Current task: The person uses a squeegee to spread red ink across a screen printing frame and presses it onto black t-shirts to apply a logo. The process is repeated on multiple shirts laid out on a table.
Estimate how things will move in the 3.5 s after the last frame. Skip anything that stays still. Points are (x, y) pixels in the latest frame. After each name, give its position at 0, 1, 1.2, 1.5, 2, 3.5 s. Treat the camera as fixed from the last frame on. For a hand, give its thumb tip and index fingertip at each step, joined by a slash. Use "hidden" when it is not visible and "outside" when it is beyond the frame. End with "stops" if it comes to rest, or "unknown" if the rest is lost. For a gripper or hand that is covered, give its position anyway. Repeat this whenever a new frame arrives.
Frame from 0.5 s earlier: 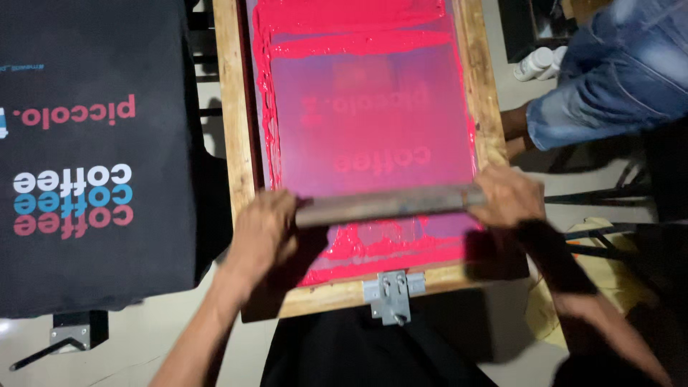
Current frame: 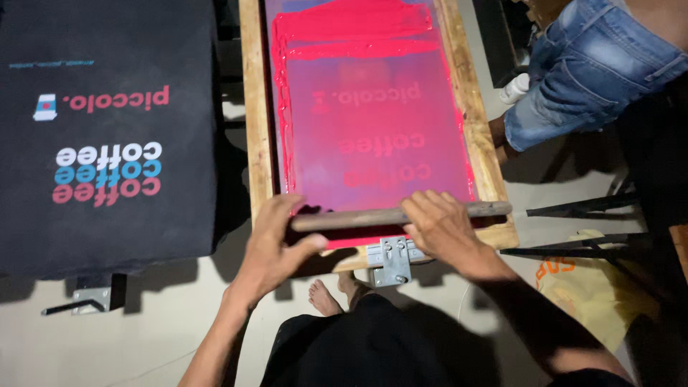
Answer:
wooden squeegee: (400, 217) (397, 217) (400, 216) (391, 160) (374, 41) (400, 234)
left hand: (321, 239)/(301, 200) (258, 227)/(273, 242) (257, 224)/(273, 238) (249, 224)/(265, 240) (252, 228)/(271, 237) (248, 224)/(262, 243)
right hand: (409, 228)/(406, 209) (404, 230)/(400, 211) (405, 224)/(413, 214) (403, 167)/(402, 157) (381, 53)/(383, 38) (411, 258)/(404, 230)

